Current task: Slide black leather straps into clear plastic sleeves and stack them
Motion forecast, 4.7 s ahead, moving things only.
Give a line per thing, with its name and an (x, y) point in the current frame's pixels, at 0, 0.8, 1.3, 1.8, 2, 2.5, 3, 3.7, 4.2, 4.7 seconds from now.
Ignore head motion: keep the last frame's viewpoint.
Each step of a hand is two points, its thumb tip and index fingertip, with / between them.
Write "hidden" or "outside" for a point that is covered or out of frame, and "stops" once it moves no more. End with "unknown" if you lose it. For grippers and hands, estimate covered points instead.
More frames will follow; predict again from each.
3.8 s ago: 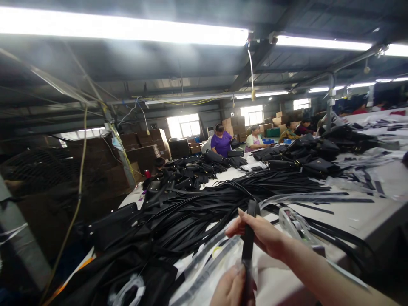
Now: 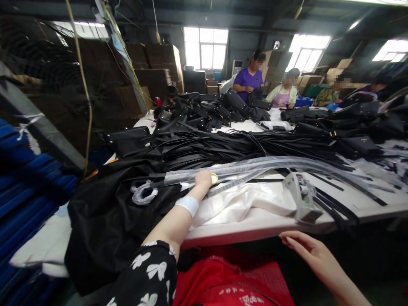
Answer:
left hand: (212, 180)/(208, 178) (210, 190)/(209, 187) (209, 188)/(210, 186) (235, 194)/(233, 192) (236, 198)/(231, 187) (220, 191)/(212, 183) (235, 191)/(229, 187) (233, 193)/(229, 192) (229, 193)/(227, 194) (235, 194)/(232, 195)
right hand: (287, 241)/(280, 238) (277, 244)/(270, 242) (279, 246)/(272, 244) (278, 249)/(271, 248) (282, 251)/(274, 248) (279, 249)/(271, 247) (280, 251)/(272, 249) (281, 252)/(273, 252) (277, 253)/(271, 253) (270, 248)/(264, 248)

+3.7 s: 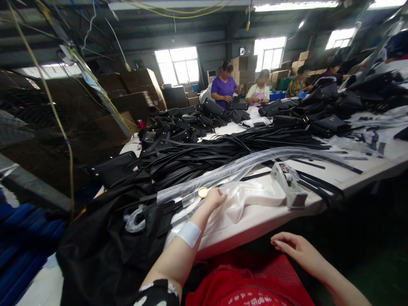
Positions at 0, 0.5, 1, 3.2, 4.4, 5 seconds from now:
clear plastic sleeve: (239, 194) (235, 193) (234, 193) (230, 265) (227, 247) (221, 249)
left hand: (226, 196)/(222, 197) (222, 197)/(220, 199) (226, 198)/(223, 199) (218, 235)/(222, 245) (219, 229)/(221, 234) (216, 234)/(216, 240)
right hand: (275, 242)/(270, 244) (272, 244)/(268, 246) (265, 241)/(261, 243) (218, 260)/(212, 275) (225, 263)/(223, 280) (226, 259)/(221, 265)

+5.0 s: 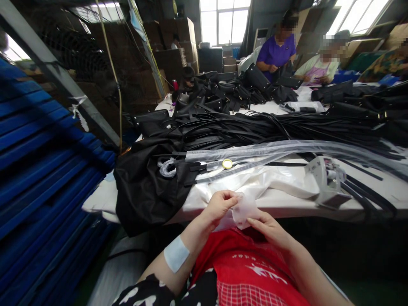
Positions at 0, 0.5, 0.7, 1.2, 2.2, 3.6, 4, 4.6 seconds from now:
clear plastic sleeve: (244, 211) (249, 209) (241, 212) (243, 197) hidden hidden hidden (225, 190)
black leather straps: hidden hidden hidden hidden hidden (243, 123) (232, 123) (251, 118)
left hand: (244, 198)/(239, 203) (246, 203)/(244, 204) (249, 206)/(245, 207) (248, 202)/(248, 206) unknown
right hand: (247, 220)/(240, 222) (245, 213)/(236, 207) (244, 214)/(234, 204) (242, 209)/(234, 205) (231, 135)/(230, 130) (234, 129)/(235, 121) (225, 125)/(229, 124) (248, 121)/(245, 119)

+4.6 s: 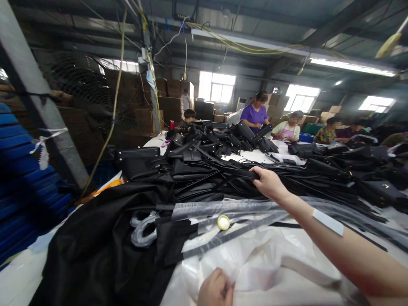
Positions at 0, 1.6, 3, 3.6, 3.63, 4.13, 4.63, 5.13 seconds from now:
clear plastic sleeve: (226, 272) outside outside outside outside outside outside outside
black leather straps: (256, 175) (289, 273) (321, 275) (292, 279) (292, 279) outside outside outside
left hand: (228, 284)/(229, 294) outside outside outside outside outside outside outside
right hand: (253, 178)/(249, 175) outside outside/(289, 303) outside outside (398, 283)/(363, 305) (391, 261)/(391, 297) (379, 259)/(377, 292)

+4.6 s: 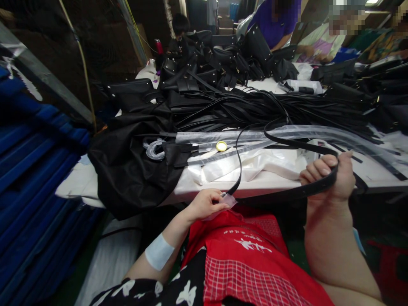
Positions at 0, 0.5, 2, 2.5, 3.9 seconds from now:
clear plastic sleeve: (228, 201) (228, 201) (228, 203) (231, 198) (218, 208)
black leather straps: (325, 181) (319, 181) (297, 173) (244, 160) (247, 171)
left hand: (230, 207)/(224, 210) (233, 208)/(229, 210) (233, 207)/(231, 210) (230, 199)/(234, 186) (217, 198)/(216, 212)
right hand: (351, 146)/(333, 167) (341, 147)/(324, 166) (317, 146)/(300, 164) (242, 172)/(236, 184) (249, 154)/(251, 172)

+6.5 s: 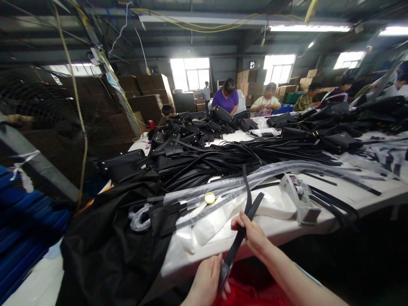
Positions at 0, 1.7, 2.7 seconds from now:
clear plastic sleeve: (223, 279) (219, 236) (242, 233)
black leather straps: (241, 234) (238, 178) (270, 169)
left hand: (222, 253)/(229, 279) (239, 144)/(249, 168) (272, 138)/(269, 169)
right hand: (241, 210)/(244, 227) (244, 122)/(246, 143) (303, 57)/(291, 74)

